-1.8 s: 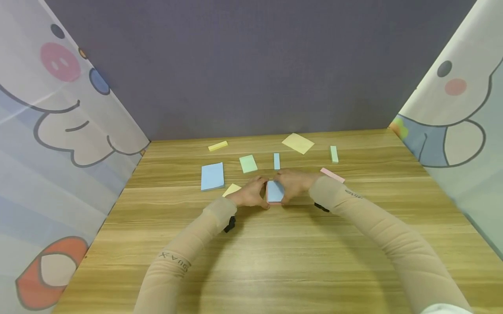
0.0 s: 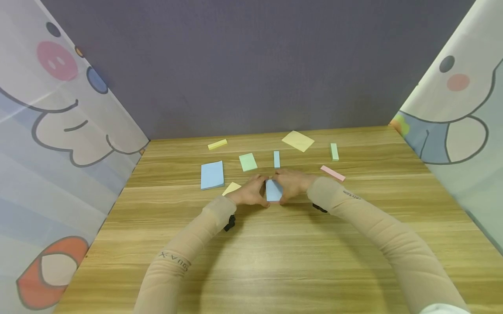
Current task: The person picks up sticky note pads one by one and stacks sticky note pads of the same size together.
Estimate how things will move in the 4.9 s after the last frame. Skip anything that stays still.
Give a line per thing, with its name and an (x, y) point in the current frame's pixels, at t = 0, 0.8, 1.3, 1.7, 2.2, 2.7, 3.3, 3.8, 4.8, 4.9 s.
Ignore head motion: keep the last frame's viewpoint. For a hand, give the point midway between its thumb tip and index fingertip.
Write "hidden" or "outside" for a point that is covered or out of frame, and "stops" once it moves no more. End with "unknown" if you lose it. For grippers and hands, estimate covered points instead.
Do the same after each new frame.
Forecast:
left hand: (270, 192) (270, 193) (270, 193) (269, 193) (270, 193) (266, 190) (249, 193) (235, 195) (229, 197) (230, 198)

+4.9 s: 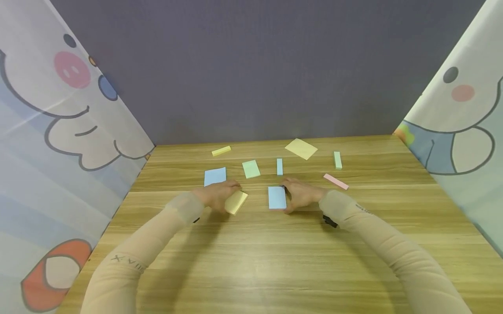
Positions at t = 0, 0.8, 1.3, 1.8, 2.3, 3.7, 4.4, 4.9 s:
small yellow sticky note pad: (235, 201) (234, 203) (234, 203) (235, 203) (237, 202) (255, 196) (269, 197) (273, 198)
left hand: (231, 204) (231, 206) (231, 205) (231, 205) (235, 202) (253, 196) (267, 198) (273, 200)

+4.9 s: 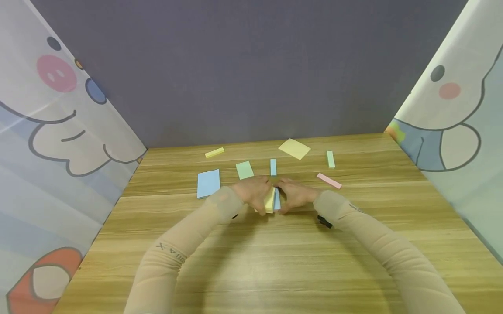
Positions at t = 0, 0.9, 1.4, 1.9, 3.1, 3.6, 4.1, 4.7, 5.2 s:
left hand: (267, 201) (272, 201) (274, 200) (274, 200) (270, 201) (266, 201) (267, 201) (255, 193) (247, 177)

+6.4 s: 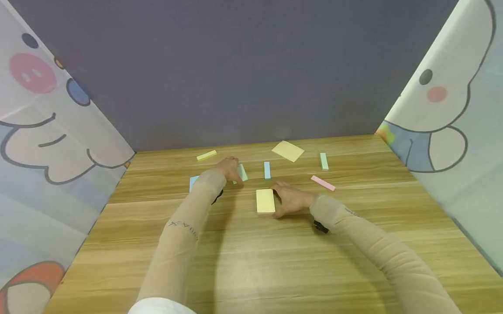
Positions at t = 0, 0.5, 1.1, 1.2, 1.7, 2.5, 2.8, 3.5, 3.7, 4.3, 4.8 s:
small green sticky note pad: (239, 173) (239, 173) (240, 173) (240, 173) (240, 173) (242, 174) (241, 174) (244, 174) (244, 175) (248, 175) (251, 176)
left hand: (239, 173) (238, 174) (239, 176) (239, 176) (240, 177) (241, 179) (241, 179) (244, 179) (243, 179) (247, 179) (251, 180)

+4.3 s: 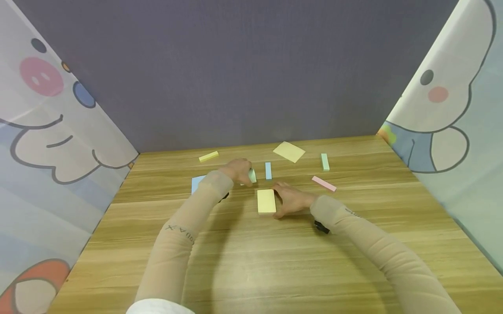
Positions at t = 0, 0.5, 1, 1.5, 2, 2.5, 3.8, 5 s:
small green sticky note pad: (249, 175) (252, 176) (259, 179) (260, 180) (263, 186) (266, 193) (268, 201) (268, 201)
left hand: (248, 180) (252, 180) (257, 186) (258, 188) (263, 192) (266, 199) (272, 203) (271, 203)

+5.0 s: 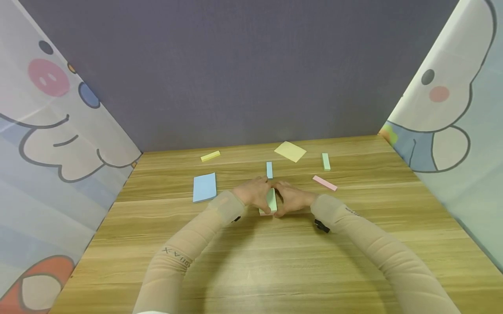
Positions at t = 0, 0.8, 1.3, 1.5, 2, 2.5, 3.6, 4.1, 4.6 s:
large blue sticky note pad: (204, 187) (204, 187) (204, 187) (204, 187) (204, 187) (204, 188) (225, 189) stops
left hand: (272, 202) (271, 196) (256, 190) (247, 193) (215, 199) (196, 198) (219, 198) stops
right hand: (271, 203) (274, 202) (277, 197) (278, 197) (269, 193) (243, 176) (248, 179) (239, 179) (238, 183)

